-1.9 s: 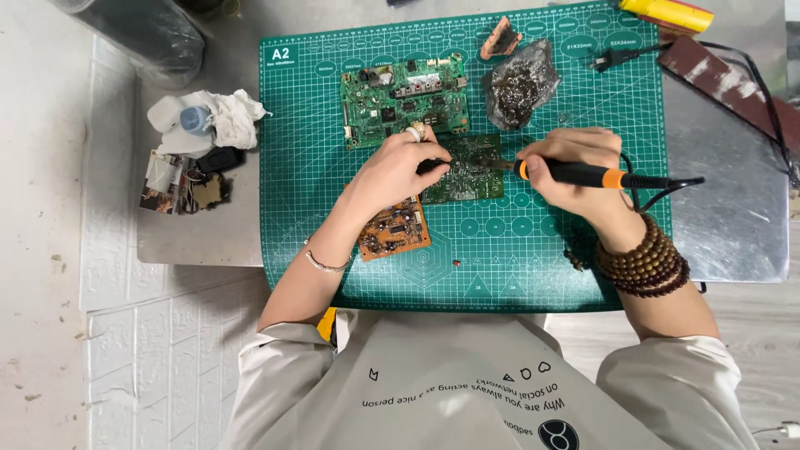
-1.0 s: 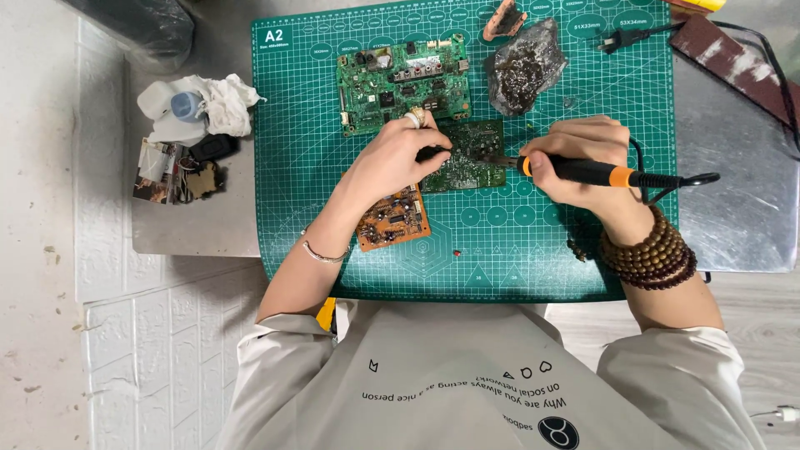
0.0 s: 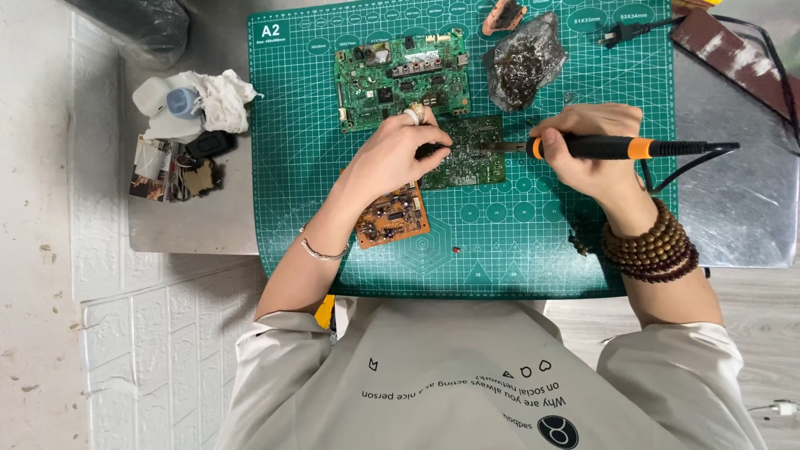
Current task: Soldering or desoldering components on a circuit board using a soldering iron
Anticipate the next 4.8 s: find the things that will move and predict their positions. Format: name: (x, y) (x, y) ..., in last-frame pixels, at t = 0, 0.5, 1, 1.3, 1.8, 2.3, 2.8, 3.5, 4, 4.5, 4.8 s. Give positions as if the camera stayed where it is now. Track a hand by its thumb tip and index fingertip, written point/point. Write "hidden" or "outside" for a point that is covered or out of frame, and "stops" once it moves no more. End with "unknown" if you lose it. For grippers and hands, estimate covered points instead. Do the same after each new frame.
black and orange soldering iron: (594, 148) (593, 141) (595, 141) (598, 137) (601, 128) (601, 128) (600, 131) (598, 133) stops
right hand: (542, 125)/(538, 140) (544, 122)/(537, 136) (544, 123)/(539, 136) (548, 122)/(540, 136) (549, 110)/(537, 127) (549, 111)/(538, 126) (548, 113)/(539, 128) (547, 113)/(536, 127) (546, 116)/(538, 131) stops

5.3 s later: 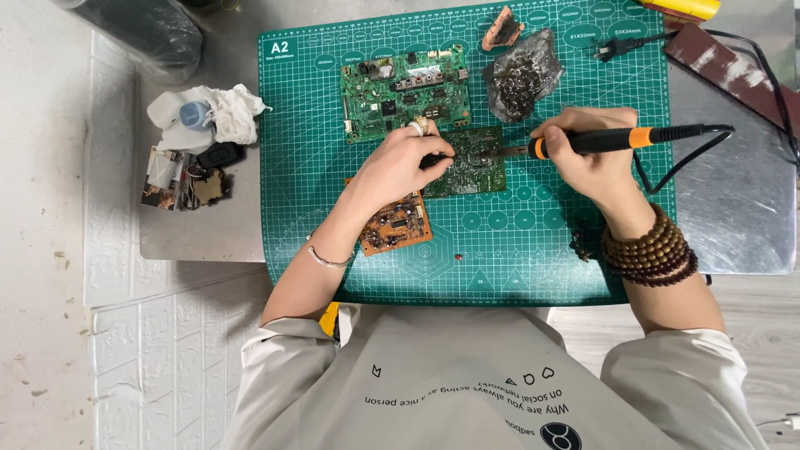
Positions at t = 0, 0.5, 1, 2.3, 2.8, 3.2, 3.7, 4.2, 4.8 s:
black and orange soldering iron: (595, 141) (594, 142) (588, 150) (485, 253) stops
right hand: (545, 126)/(537, 139) (544, 124)/(536, 138) (541, 130)/(532, 143) (470, 222)/(483, 224) (465, 226)/(480, 225) (470, 217)/(480, 225) (471, 217)/(485, 230) stops

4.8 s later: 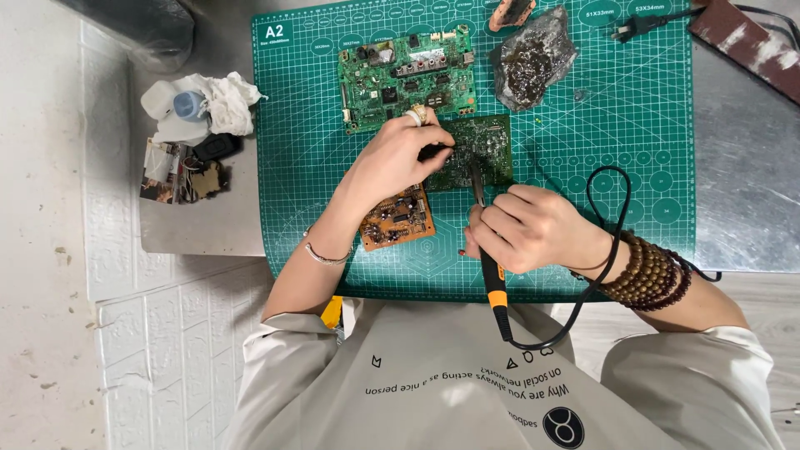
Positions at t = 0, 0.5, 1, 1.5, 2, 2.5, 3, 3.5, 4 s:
black and orange soldering iron: (489, 257) (496, 255) (552, 214) (578, 189) (587, 172) (595, 161) stops
right hand: (476, 219)/(490, 227) (482, 220)/(494, 222) (514, 183)/(516, 186) (530, 159)/(536, 173) (539, 144)/(536, 152) (544, 134)/(540, 144) (548, 135)/(544, 147) stops

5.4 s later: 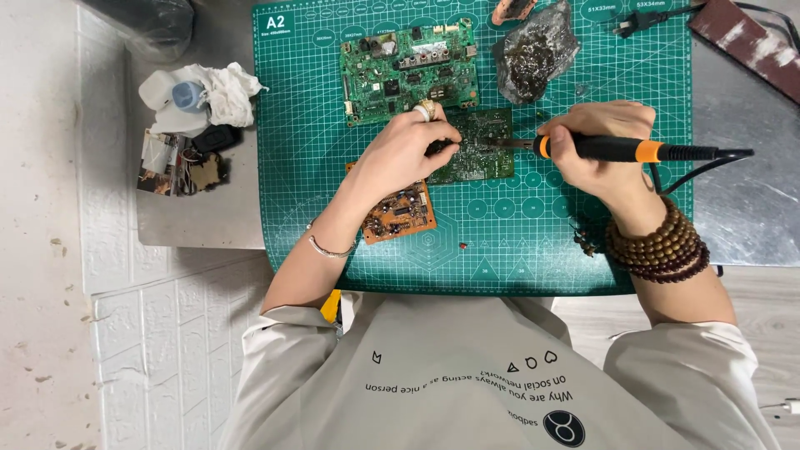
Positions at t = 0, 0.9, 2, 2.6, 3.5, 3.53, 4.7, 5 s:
black and orange soldering iron: (601, 149) (601, 144) (624, 66) (620, 89) (589, 158) (588, 160) (503, 224) (498, 229)
right hand: (554, 122)/(547, 136) (553, 119)/(547, 132) (577, 57)/(556, 80) (573, 76)/(553, 98) (538, 132)/(534, 142) (537, 134)/(534, 143) (472, 185)/(482, 186) (472, 190)/(479, 189)

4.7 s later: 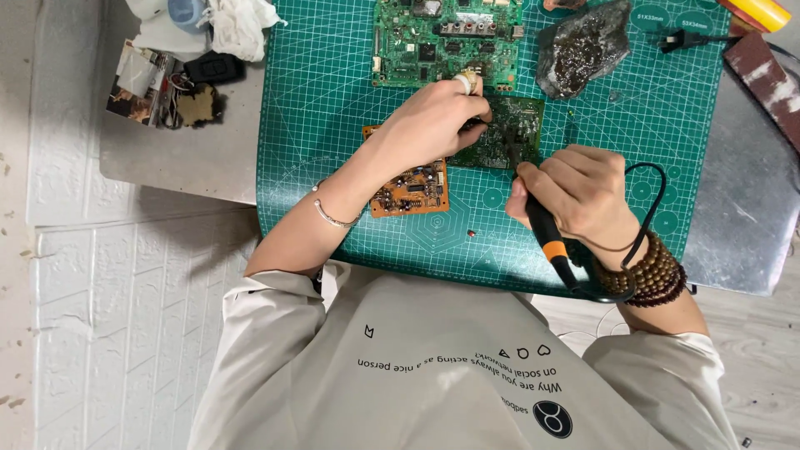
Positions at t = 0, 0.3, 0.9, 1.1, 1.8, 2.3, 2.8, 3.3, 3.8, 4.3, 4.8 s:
black and orange soldering iron: (540, 219) (532, 223) (638, 153) (643, 151) (636, 163) (638, 162) (643, 166) (631, 165) (632, 162) (638, 160) (637, 158)
right hand: (517, 173)/(524, 176) (513, 178)/(518, 179) (595, 113)/(589, 137) (601, 113)/(585, 129) (593, 129)/(587, 139) (597, 127)/(587, 143) (599, 132)/(585, 141) (587, 133)/(571, 145) (589, 128)/(574, 140) (594, 126)/(581, 141) (593, 124)/(580, 139)

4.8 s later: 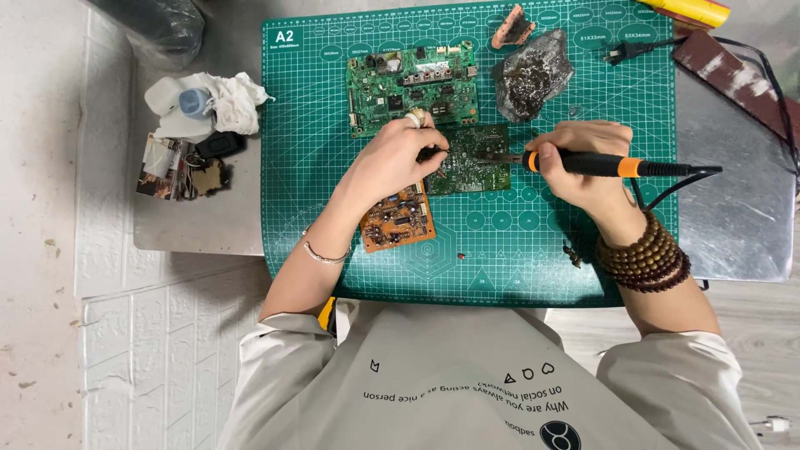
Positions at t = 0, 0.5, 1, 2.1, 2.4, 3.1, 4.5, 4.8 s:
black and orange soldering iron: (586, 164) (591, 148) (596, 146) (524, 227) (546, 210) (583, 167) (604, 110) (591, 70)
right hand: (539, 140)/(533, 155) (543, 128)/(534, 142) (547, 126)/(539, 141) (493, 197)/(493, 197) (506, 182)/(507, 188) (536, 141)/(530, 154) (555, 98)/(538, 116) (549, 62)/(535, 90)

